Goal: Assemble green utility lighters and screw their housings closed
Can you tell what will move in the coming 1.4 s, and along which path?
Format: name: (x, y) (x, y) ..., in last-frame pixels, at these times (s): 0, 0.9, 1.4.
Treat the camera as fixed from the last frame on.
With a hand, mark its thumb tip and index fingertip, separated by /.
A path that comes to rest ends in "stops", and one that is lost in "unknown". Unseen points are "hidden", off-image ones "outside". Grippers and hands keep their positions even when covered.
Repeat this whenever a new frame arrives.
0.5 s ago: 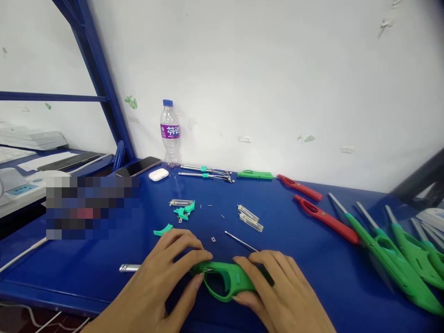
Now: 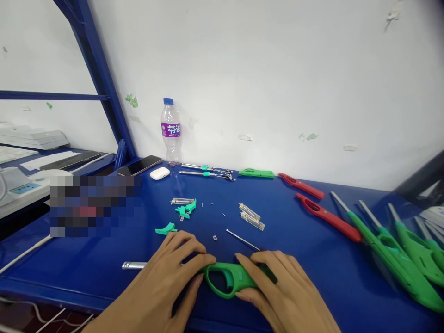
green lighter housing cover: (237, 277) (241, 278) (254, 281)
green lighter body with metal nozzle: (218, 278) (222, 279) (228, 270)
left hand: (193, 271)/(220, 258) (175, 274)/(222, 261) (180, 255)/(222, 254)
right hand: (245, 291)/(236, 258) (241, 290)/(235, 258) (245, 284)/(243, 263)

